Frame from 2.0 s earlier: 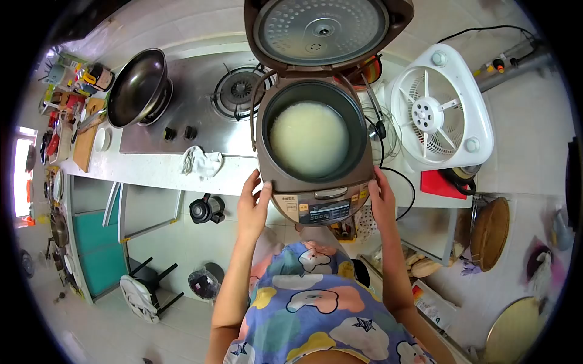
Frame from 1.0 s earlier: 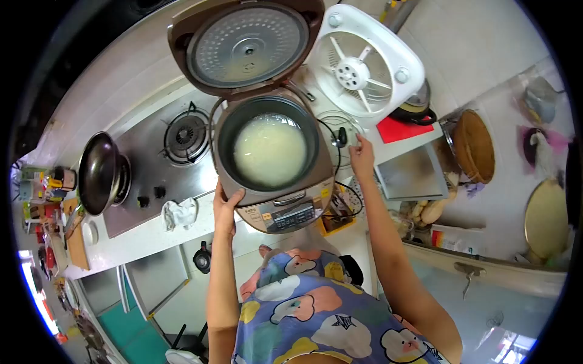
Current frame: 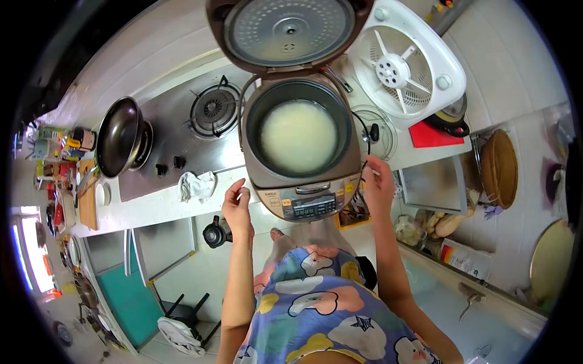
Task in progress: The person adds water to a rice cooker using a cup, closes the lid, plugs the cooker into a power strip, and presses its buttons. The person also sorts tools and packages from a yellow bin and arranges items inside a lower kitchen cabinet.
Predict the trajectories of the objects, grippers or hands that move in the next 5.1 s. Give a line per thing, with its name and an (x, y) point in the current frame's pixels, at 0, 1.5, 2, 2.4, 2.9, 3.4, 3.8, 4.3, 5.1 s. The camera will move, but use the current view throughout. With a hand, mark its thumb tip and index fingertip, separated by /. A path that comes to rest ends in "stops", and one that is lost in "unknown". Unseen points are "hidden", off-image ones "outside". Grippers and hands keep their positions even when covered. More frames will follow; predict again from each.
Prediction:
small white cup with handle: hidden (79, 181) (79, 181) (79, 181) (78, 180) (79, 179) (73, 182) (75, 218) (183, 184)
left hand: (246, 190)/(242, 180) (148, 308)/(148, 303) (119, 271)/(120, 265) (95, 222)/(96, 218) (82, 181)/(85, 179) (81, 177)/(84, 176) (76, 184)/(80, 183) (77, 231)/(81, 233) (169, 207)/(174, 208)
right hand: (368, 169)/(369, 159) (149, 305)/(145, 303) (124, 274)/(122, 272) (100, 240)/(100, 237) (91, 222)/(92, 220) (93, 221)/(94, 219) (95, 223)/(96, 221) (111, 248)/(110, 245) (234, 289)/(231, 281)

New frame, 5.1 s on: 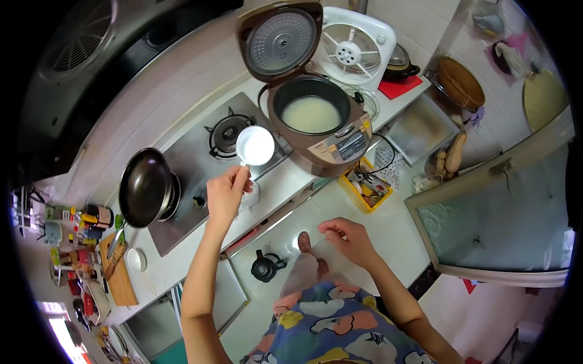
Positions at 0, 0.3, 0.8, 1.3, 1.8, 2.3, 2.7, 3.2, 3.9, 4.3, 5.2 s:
small white cup with handle: (255, 146) (282, 99) (303, 84) (244, 123) (244, 163) stops
left hand: (247, 169)/(247, 177) (276, 113)/(266, 118) (293, 101)/(293, 99) (254, 136)/(262, 144) (249, 173)/(256, 176) (242, 183)/(242, 187) (271, 158)/(268, 157) (275, 139)/(271, 136) (305, 147)/(290, 158) (287, 152)/(283, 157) (304, 158)/(294, 161)
right hand: (329, 233)/(323, 228) (356, 194)/(351, 188) (373, 143)/(367, 140) (353, 135)/(346, 134) (349, 121)/(343, 119) (368, 109)/(362, 108) (356, 64)/(349, 61) (308, 13)/outside (322, 19)/(318, 6) (317, 21)/(315, 8) (302, 13)/(295, 0)

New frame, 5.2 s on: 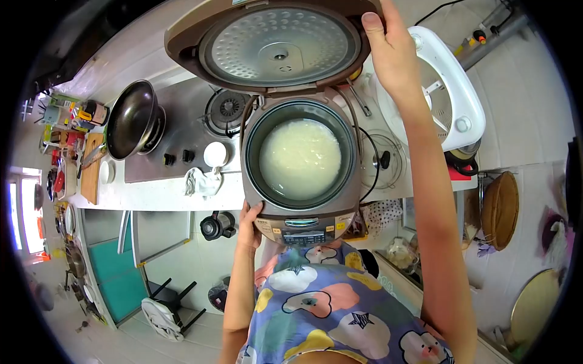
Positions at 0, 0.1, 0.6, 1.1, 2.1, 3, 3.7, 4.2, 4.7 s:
small white cup with handle: (216, 155) (216, 155) (216, 155) (216, 155) (216, 155) (217, 154) (197, 221) (153, 314) (126, 317)
left hand: (260, 204)/(257, 192) (260, 207)/(258, 193) (279, 202)/(267, 183) (276, 197)/(263, 185) (237, 210)/(238, 200) (223, 173)/(217, 170) (201, 237)/(204, 236) (164, 319)/(166, 317) (135, 322)/(137, 320)
right hand: (360, 26)/outside (368, 22)/(370, 3) (397, 26)/(398, 16) (399, 31)/(399, 21) (332, 162)/(318, 152) (311, 178)/(310, 171) (241, 205)/(245, 204) (154, 305)/(154, 302) (126, 302)/(126, 300)

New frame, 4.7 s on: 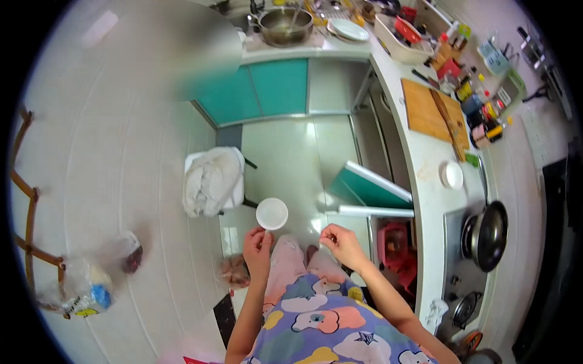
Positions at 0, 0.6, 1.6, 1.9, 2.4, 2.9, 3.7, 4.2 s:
small white cup with handle: (271, 214) (235, 61) (226, 6) (228, 5) (229, 6) stops
left hand: (267, 235)/(268, 235) (226, 79)/(228, 83) (224, 13)/(225, 15) (225, 12)/(227, 14) stops
right hand: (322, 240)/(325, 238) (274, 88)/(273, 87) (262, 1)/(263, 0) (264, 0)/(267, 0) (268, 0)/(269, 2) (269, 1)/(271, 2) (269, 1)/(271, 3) (263, 3)/(266, 0)

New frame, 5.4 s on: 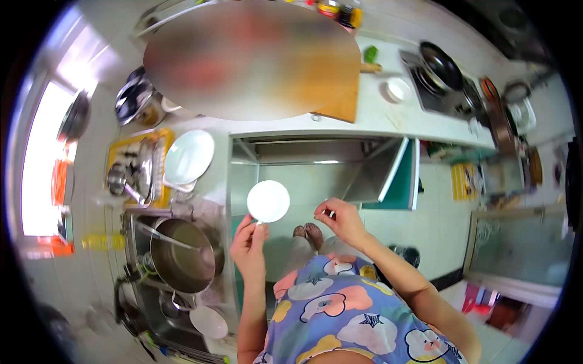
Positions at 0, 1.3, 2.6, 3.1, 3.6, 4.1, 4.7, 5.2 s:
small white cup with handle: (268, 201) (498, 176) (508, 114) (508, 111) (512, 118) (504, 118) (481, 133) (479, 133)
left hand: (260, 227)/(261, 224) (497, 177)/(496, 178) (511, 117)/(510, 117) (511, 114)/(509, 114) (515, 122)/(514, 122) (508, 125)/(506, 126) (485, 141)/(481, 140) (483, 140)/(481, 141)
right hand: (318, 218)/(320, 214) (497, 213)/(497, 210) (523, 147)/(523, 145) (523, 137)/(522, 135) (522, 135)/(522, 133) (521, 133)/(520, 132) (518, 128)/(517, 126) (529, 109)/(530, 106)

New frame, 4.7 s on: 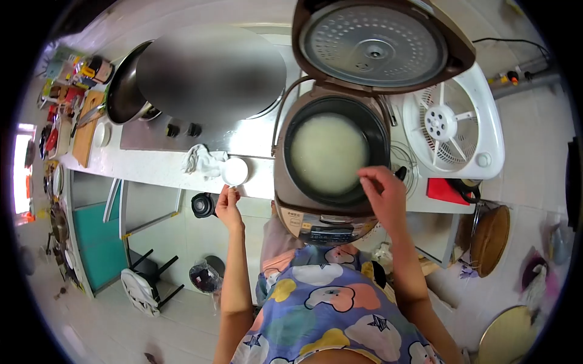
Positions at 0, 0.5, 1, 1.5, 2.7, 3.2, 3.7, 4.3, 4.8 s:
round wire steamer rack: (404, 169) (404, 169) (404, 169) (404, 169) (404, 169) (401, 192) (398, 174) (401, 179) (401, 179)
left hand: (230, 189)/(228, 184) (233, 185)/(233, 186) (228, 183)/(227, 182) (259, 186)/(261, 176) (282, 187)/(259, 182) (278, 188)/(260, 176) (277, 189)/(256, 180) (283, 190)/(272, 176) (286, 190)/(274, 175)
right hand: (366, 179)/(364, 174) (449, 117)/(451, 103) (458, 108)/(473, 90) (447, 99)/(475, 88) (421, 191)/(430, 188) (401, 218)/(403, 213) (398, 199)/(399, 193) (410, 199)/(415, 199) (477, 167)/(495, 156)

